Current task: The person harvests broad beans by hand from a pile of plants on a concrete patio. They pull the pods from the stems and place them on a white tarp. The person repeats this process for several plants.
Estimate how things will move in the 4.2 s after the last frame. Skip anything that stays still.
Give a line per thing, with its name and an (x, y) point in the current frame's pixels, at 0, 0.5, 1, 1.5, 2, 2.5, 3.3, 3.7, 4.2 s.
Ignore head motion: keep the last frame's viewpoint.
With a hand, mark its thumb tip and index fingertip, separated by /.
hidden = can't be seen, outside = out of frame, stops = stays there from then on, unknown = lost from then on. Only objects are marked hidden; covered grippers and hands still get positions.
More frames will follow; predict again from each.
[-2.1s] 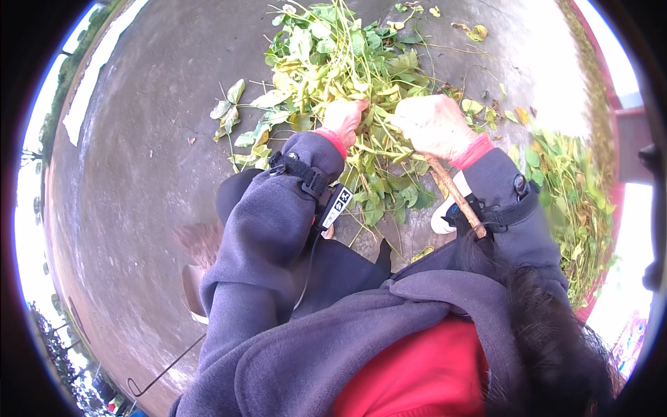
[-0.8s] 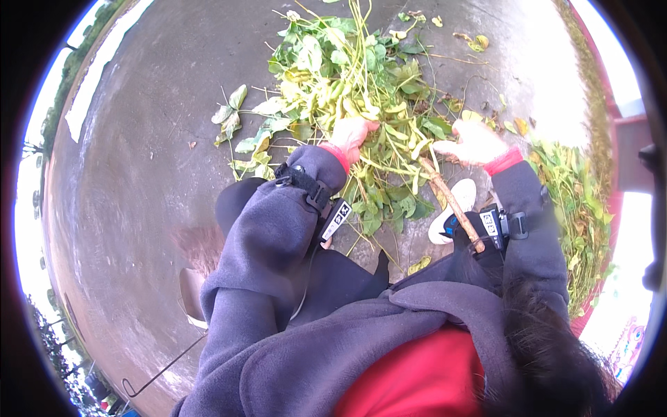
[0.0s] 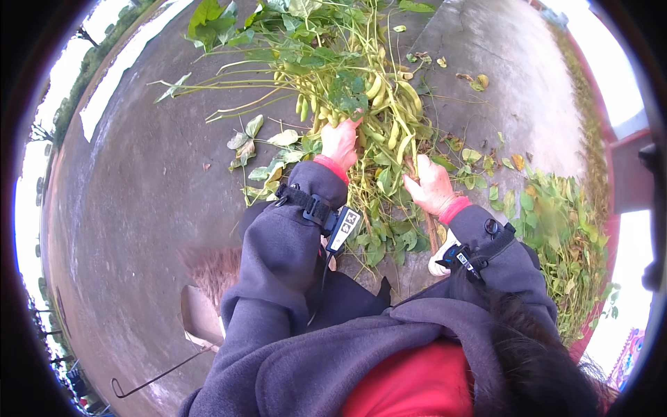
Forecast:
bean plant with green pods and woody stem: (377, 92) (382, 128) (376, 128) (376, 145) (378, 145) (375, 143) (366, 117) (367, 140) (358, 149)
left hand: (359, 112)/(357, 109) (346, 132)/(330, 132) (355, 141)/(352, 132) (350, 147)/(344, 148) (328, 138)/(323, 141) (334, 157)/(333, 154) (342, 140)/(335, 133) (337, 142)/(332, 132) (331, 160)/(328, 160)
right hand: (404, 178)/(416, 166) (410, 188)/(421, 180) (422, 197)/(425, 181) (424, 202)/(427, 187) (427, 198)/(432, 185) (427, 184)/(432, 175) (407, 175)/(407, 168) (399, 191)/(396, 191) (406, 205)/(409, 213)

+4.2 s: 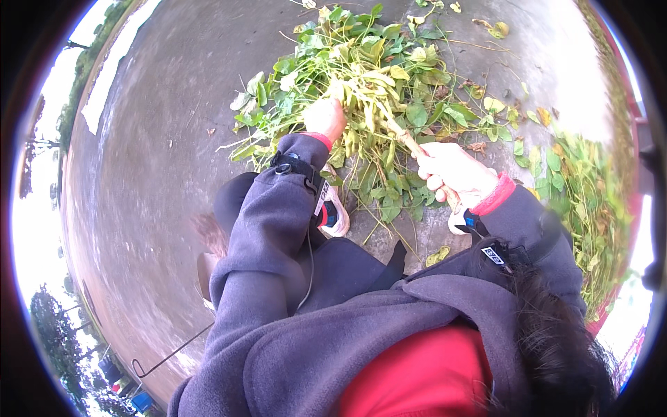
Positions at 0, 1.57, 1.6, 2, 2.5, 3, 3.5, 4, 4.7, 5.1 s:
bean plant with green pods and woody stem: (363, 96) (376, 96) (377, 97) (371, 100) (375, 99) (378, 99) (374, 103) (382, 107) stops
left hand: (336, 110)/(333, 111) (350, 103)/(348, 102) (350, 103)/(348, 102) (338, 101)/(330, 104) (328, 95)/(333, 92) (334, 101)/(332, 101) (307, 95)/(303, 98) (351, 97)/(349, 94) (366, 96)/(362, 86) (368, 97)/(365, 94)
right hand: (420, 159)/(424, 169) (469, 138)/(471, 131) (469, 138)/(471, 132) (461, 142)/(465, 138) (470, 136)/(473, 132) (471, 141)/(469, 129) (463, 146)/(465, 136) stops

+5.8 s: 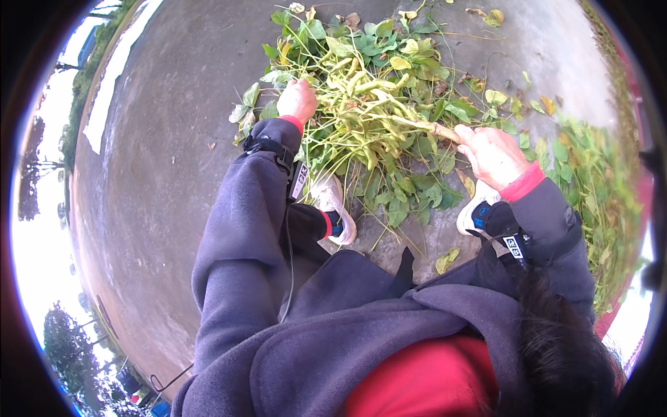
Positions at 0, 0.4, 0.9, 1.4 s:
left hand: (315, 92)/(309, 88) (350, 102)/(352, 96) (344, 108)/(339, 107) (290, 109)/(286, 110)

